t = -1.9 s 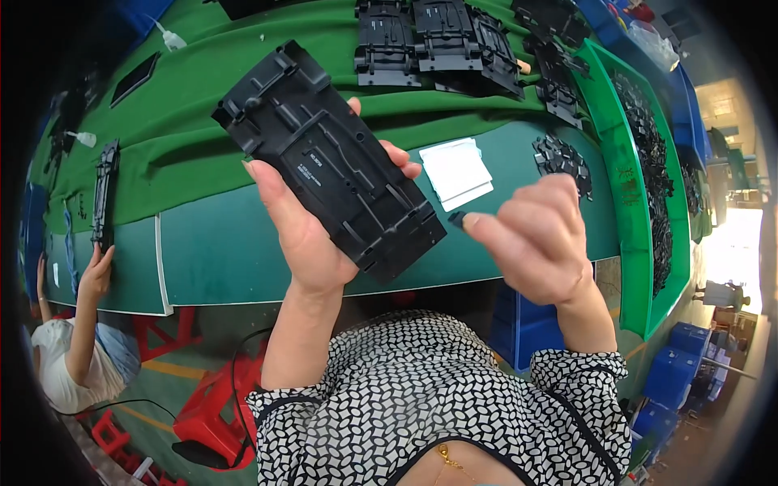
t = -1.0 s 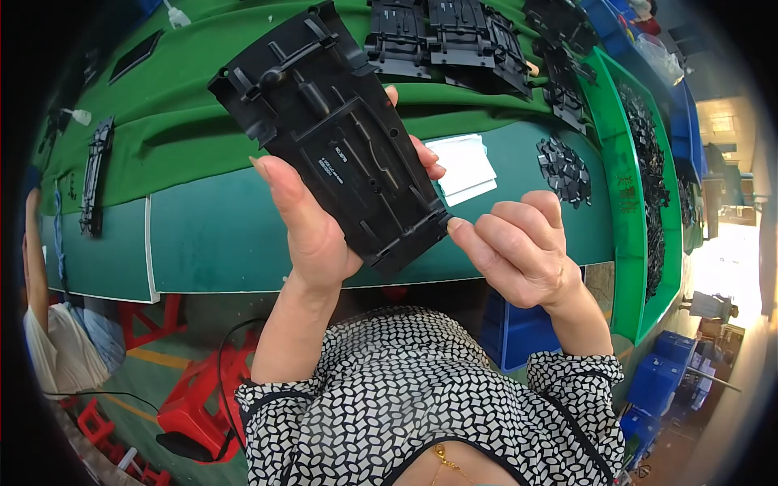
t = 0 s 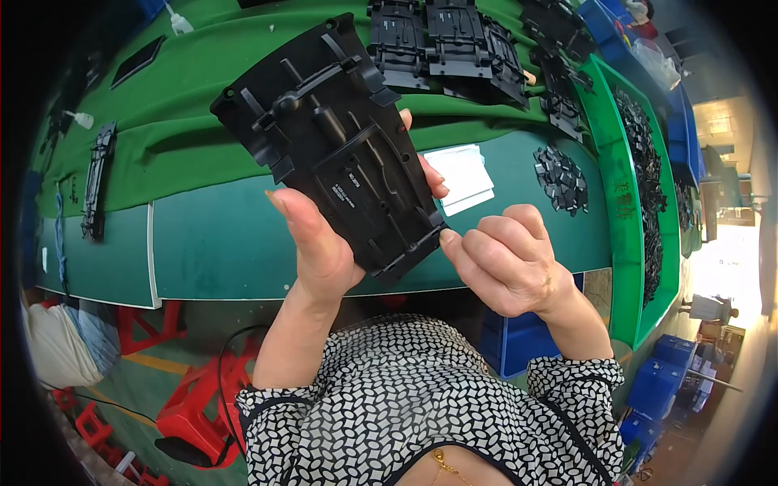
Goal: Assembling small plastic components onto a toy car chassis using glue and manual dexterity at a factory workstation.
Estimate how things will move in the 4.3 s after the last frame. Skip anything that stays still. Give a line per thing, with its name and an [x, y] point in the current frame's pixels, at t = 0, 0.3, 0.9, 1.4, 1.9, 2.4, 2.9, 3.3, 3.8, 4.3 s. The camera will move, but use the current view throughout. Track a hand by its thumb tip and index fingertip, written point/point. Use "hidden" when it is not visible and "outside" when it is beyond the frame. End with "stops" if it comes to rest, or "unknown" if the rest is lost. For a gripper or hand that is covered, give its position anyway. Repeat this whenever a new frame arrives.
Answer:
black toy car chassis: [339, 156] [337, 155] [336, 197] [343, 214] [334, 206] [317, 198] [337, 173] stops
small black plastic tab: [441, 232] [443, 229] [467, 217] [434, 224] [431, 221] [414, 214] hidden hidden hidden hidden
small black plastic tab: hidden hidden hidden hidden hidden hidden hidden [550, 202] [554, 203] [545, 217]
left hand: [233, 203]/[389, 113] [232, 211]/[390, 112] [258, 324]/[383, 129] [273, 361]/[402, 152] [254, 343]/[393, 143] [232, 306]/[351, 122] [248, 148]/[340, 99] [246, 147]/[334, 101] [257, 148]/[349, 100] [247, 151]/[345, 104]
right hand: [462, 248]/[458, 243] [461, 250]/[459, 241] [453, 244]/[447, 246] [440, 236]/[435, 247] [439, 233]/[435, 246] [428, 237]/[427, 245] [565, 209]/[565, 200] [557, 208]/[558, 199] [559, 210]/[563, 202] [551, 225]/[551, 220]

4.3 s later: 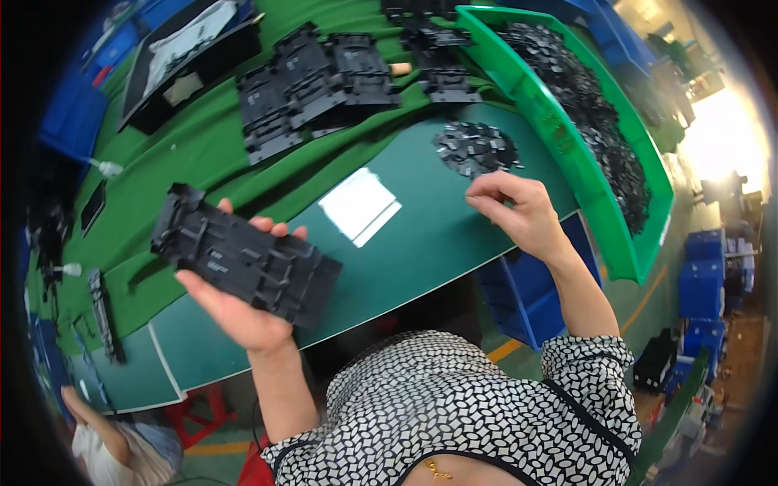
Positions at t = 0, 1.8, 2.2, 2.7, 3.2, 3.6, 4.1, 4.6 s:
small black plastic tab: [468, 198] [357, 197] [358, 191] [364, 199] [360, 200] [368, 191] [323, 319] [320, 311]
right hand: [477, 203]/[477, 198] [376, 193]/[372, 188] [371, 191]/[372, 184] [375, 198]/[378, 192] [376, 199]/[379, 193] [380, 198]/[375, 189] [351, 314]/[325, 321] [351, 313]/[321, 309]

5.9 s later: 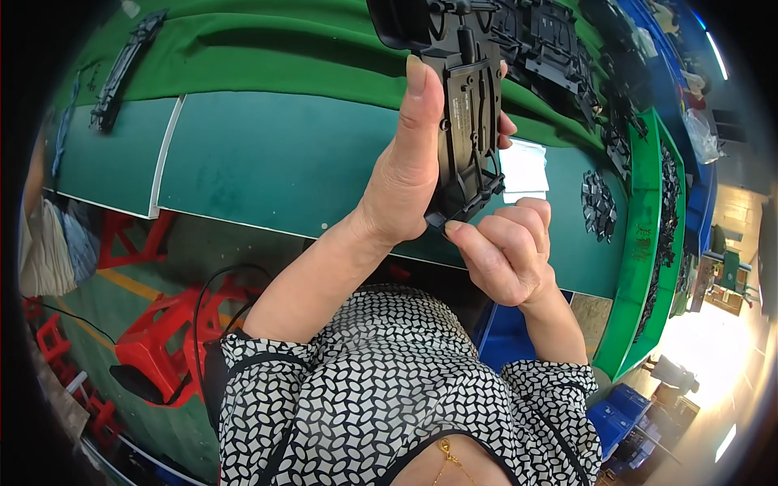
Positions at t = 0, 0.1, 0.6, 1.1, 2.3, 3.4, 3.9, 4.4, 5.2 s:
black toy car chassis: [464, 109] [463, 110] [461, 106] [457, 103] [447, 108] [461, 106] [441, 120] [473, 127] outside
left hand: [390, 63]/[498, 78] [394, 59]/[501, 79] [391, 59]/[498, 78] [398, 55]/[499, 76] [308, 198]/[454, 46] [374, 185]/[464, 53] [277, 153]/[464, 55] [305, 185]/[498, 73] outside
right hand: [463, 241]/[458, 224] [459, 226]/[458, 225] [459, 240]/[454, 219] [454, 229]/[453, 219] [455, 220]/[435, 239] [447, 223]/[439, 237] [507, 196]/[482, 214] [499, 192]/[479, 207] [534, 236]/[536, 242]

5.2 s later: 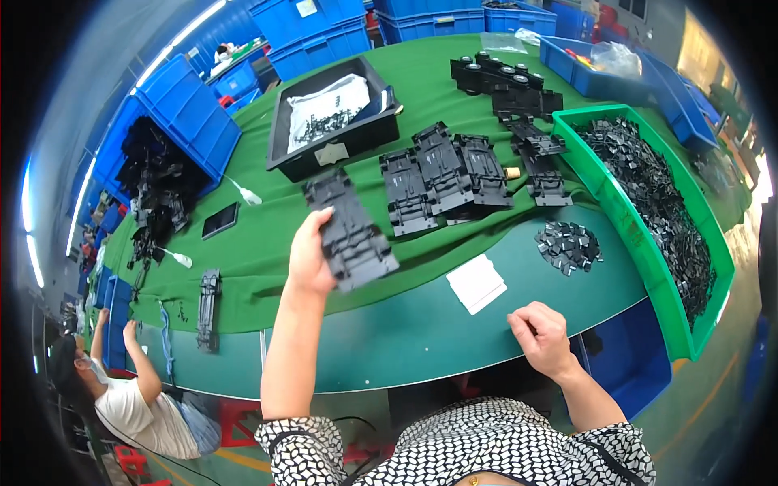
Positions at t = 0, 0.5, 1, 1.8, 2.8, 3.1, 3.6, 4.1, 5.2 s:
black toy car chassis: [349, 228] [450, 163] stops
black toy car chassis: [209, 310] [209, 310] [209, 310] [211, 302] [439, 290] [401, 309] stops
left hand: [325, 207]/[354, 205] [449, 146]/[435, 147] [406, 139]/[396, 137] [223, 312]/[197, 303] [375, 366]/[385, 326] [340, 292]/[387, 258] [356, 287]/[392, 265] [361, 287]/[396, 266] unknown
right hand: [513, 320]/[518, 322] [507, 324]/[514, 327] [511, 324]/[517, 326] [518, 318]/[521, 323] [504, 341]/[491, 342] [481, 357]/[480, 355] [572, 279]/[572, 270] [577, 268]/[579, 262] [570, 289]/[568, 277]

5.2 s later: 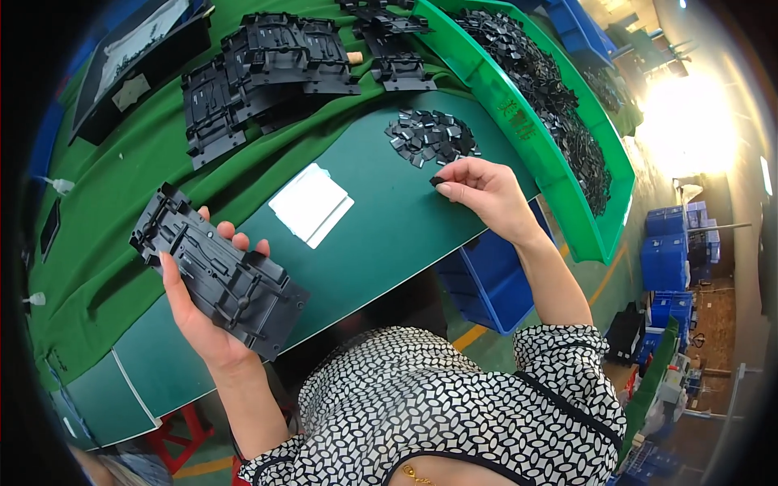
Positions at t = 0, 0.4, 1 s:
small black plastic tab: [436, 182] [427, 189] [405, 199]
right hand: [444, 189]/[439, 174] [436, 191]/[426, 186] [417, 196]/[403, 187]

